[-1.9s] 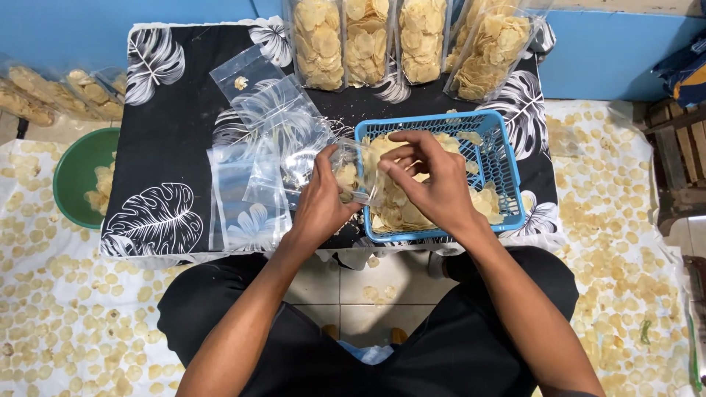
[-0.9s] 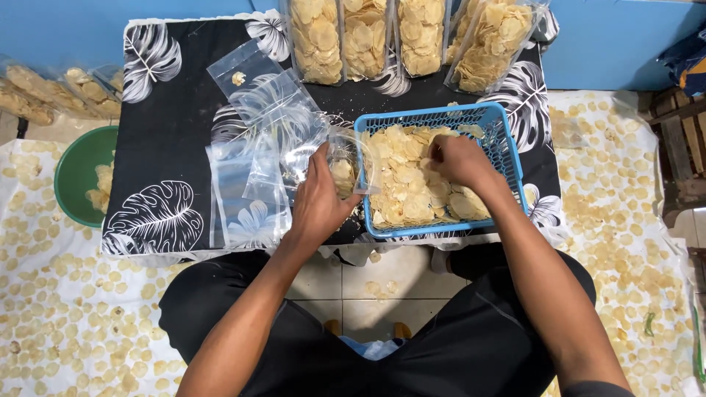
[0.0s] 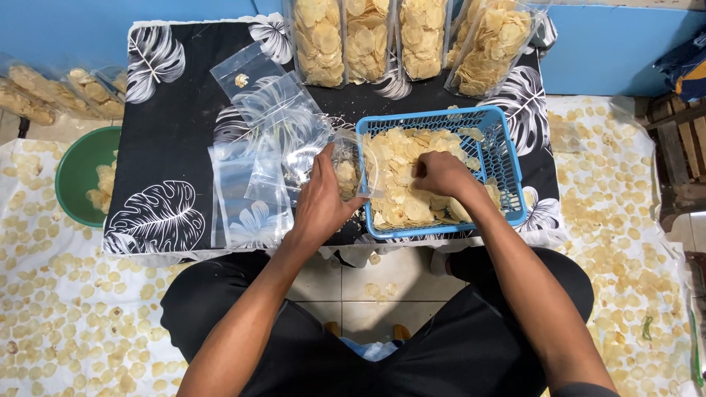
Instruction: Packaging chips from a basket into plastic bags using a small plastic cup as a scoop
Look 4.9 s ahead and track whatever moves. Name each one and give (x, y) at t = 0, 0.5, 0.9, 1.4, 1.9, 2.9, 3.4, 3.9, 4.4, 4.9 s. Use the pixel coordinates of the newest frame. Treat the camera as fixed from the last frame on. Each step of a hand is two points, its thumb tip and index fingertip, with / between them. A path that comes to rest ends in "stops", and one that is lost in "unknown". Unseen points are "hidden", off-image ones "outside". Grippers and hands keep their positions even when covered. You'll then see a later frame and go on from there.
right hand: (415, 184)/(419, 178) (431, 191)/(432, 189) (429, 193)/(430, 190) (416, 197)/(425, 190) (406, 159)/(411, 155) (430, 163)/(434, 152) (412, 174)/(421, 173) (417, 171)/(420, 169) (403, 187)/(408, 178) (410, 144)/(407, 140)

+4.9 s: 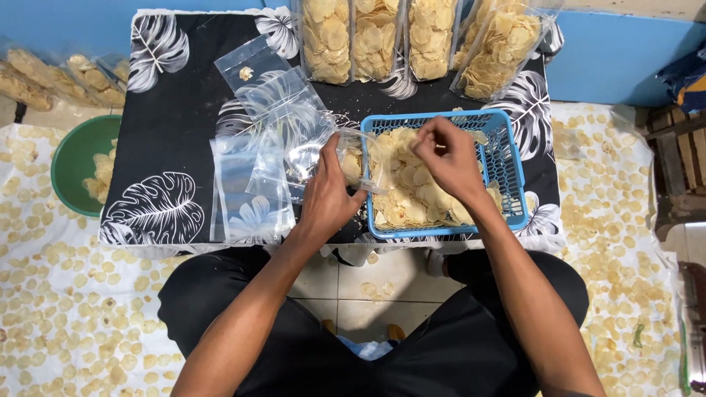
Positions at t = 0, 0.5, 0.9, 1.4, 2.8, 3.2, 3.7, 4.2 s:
right hand: (419, 145)/(416, 140) (424, 138)/(423, 127) (421, 182)/(415, 167) (412, 190)/(412, 169) (425, 131)/(423, 120) (412, 205)/(403, 194) (415, 206)/(410, 196) (417, 211)/(407, 194)

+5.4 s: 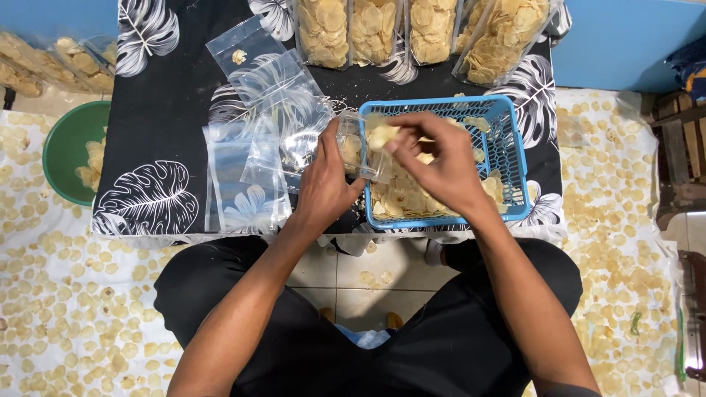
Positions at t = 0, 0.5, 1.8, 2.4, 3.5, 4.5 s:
clear plastic bag partly filled with chips: (353, 149) (341, 137) (349, 145) stops
left hand: (349, 176)/(334, 118) (349, 162)/(309, 105) (365, 175)/(327, 117) (359, 173)/(325, 115) (367, 173)/(319, 119) (364, 171)/(325, 120)
right hand: (390, 146)/(390, 121) (430, 130)/(429, 118) (411, 114)/(420, 106) (378, 125)/(371, 114) (422, 157)/(424, 152) (371, 140)/(372, 130)

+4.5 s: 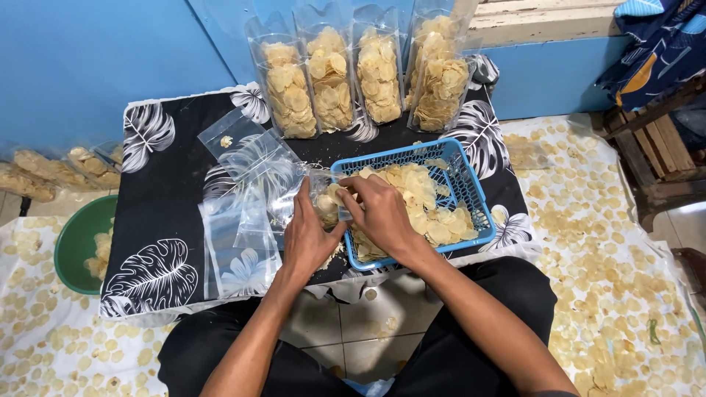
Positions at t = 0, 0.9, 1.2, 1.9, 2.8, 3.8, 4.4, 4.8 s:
left hand: (343, 219)/(303, 180) (331, 222)/(295, 181) (330, 223)/(296, 179) (325, 209)/(308, 160) (332, 217)/(314, 180) (339, 220)/(308, 185) (338, 229)/(309, 181) (335, 239)/(310, 188)
right hand: (342, 192)/(342, 184) (390, 184)/(405, 172) (359, 217)/(382, 171) (360, 226)/(367, 183) (388, 201)/(381, 184) (383, 200)/(383, 197) (392, 188)/(391, 191) (380, 178)/(380, 166)

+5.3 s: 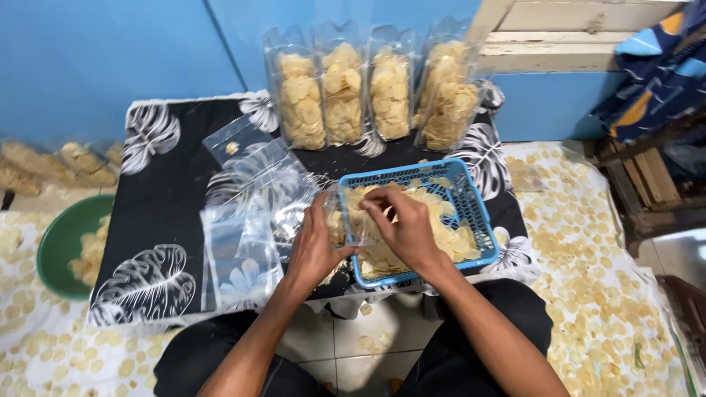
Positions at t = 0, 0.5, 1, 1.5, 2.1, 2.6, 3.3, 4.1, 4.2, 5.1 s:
clear plastic bag partly filled with chips: (342, 221) (337, 209) (340, 207) (342, 204) (333, 205) stops
left hand: (354, 250)/(325, 192) (360, 241)/(320, 188) (359, 234)/(321, 186) (360, 235)/(322, 186) (352, 231)/(312, 188) (346, 234)/(314, 193) stops
right hand: (364, 203)/(366, 195) (368, 203)/(373, 202) (380, 177)/(374, 178) (392, 218)/(392, 205) (394, 223)/(400, 232) (397, 207)/(396, 203) (366, 189)/(365, 184) (407, 210)/(406, 197) (390, 225)/(395, 210) (404, 200)/(403, 194)

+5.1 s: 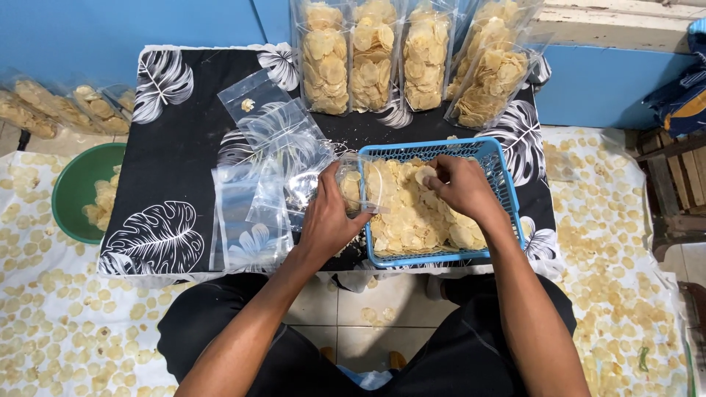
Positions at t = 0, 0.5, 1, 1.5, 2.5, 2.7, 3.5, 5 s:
small bunch of yellow chips: hidden hidden hidden hidden (409, 165) (407, 150) hidden hidden
right hand: (431, 182)/(430, 175) (417, 196)/(419, 193) (401, 154)/(405, 144) (417, 151)/(417, 139) (409, 170)/(408, 159) (407, 149)/(412, 142) (388, 166)/(380, 157) (426, 164)/(427, 151)

